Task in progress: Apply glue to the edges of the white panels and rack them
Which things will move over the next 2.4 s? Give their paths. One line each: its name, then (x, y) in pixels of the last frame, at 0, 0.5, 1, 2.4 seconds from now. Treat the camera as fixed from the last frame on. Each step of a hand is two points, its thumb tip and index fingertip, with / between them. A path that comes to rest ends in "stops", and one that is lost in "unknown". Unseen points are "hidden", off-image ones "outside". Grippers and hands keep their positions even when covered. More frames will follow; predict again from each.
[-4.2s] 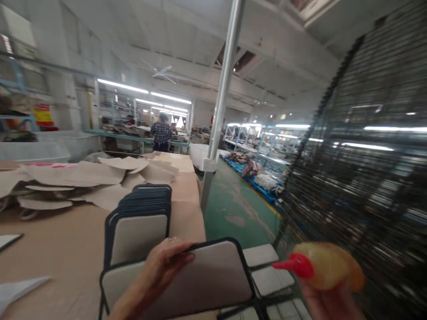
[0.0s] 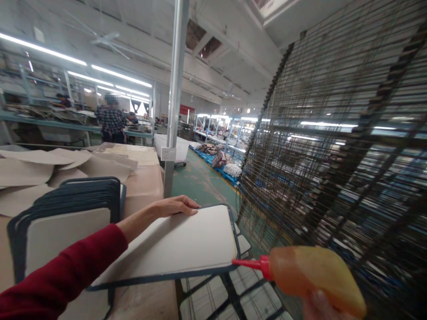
glue squeeze bottle with red nozzle: hidden (304, 268) (274, 248) (253, 249)
white panel with dark trim: (175, 245) (176, 254) (168, 262) (174, 256)
left hand: (198, 214)/(203, 219) (196, 216)/(198, 219) (186, 216)/(183, 220) (189, 205)/(181, 208)

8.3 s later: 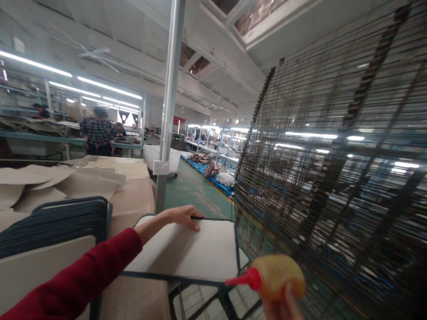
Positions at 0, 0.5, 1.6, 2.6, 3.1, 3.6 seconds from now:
glue squeeze bottle with red nozzle: hidden (301, 252) (298, 272) (303, 282) (305, 287) (293, 281)
white panel with dark trim: (43, 276) (187, 268) (182, 265) (177, 260) (174, 271) (176, 280)
left hand: (201, 232)/(202, 230) (200, 245)/(203, 242) (195, 239)/(203, 237) (193, 235)/(200, 237) (193, 239)/(201, 239) (195, 240)/(201, 243)

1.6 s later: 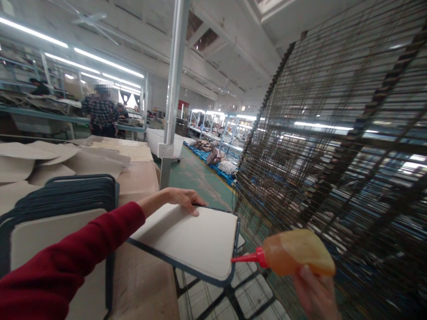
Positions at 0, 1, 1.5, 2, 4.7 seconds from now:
glue squeeze bottle with red nozzle: (296, 253) (299, 262) (300, 266) (289, 261) (259, 244)
white panel with dark trim: (187, 240) (182, 235) (179, 245) (181, 252) (192, 235)
left hand: (199, 218)/(207, 217) (198, 215)/(204, 217) (197, 219)/(205, 219) (199, 220)/(204, 222) (202, 202)/(196, 205)

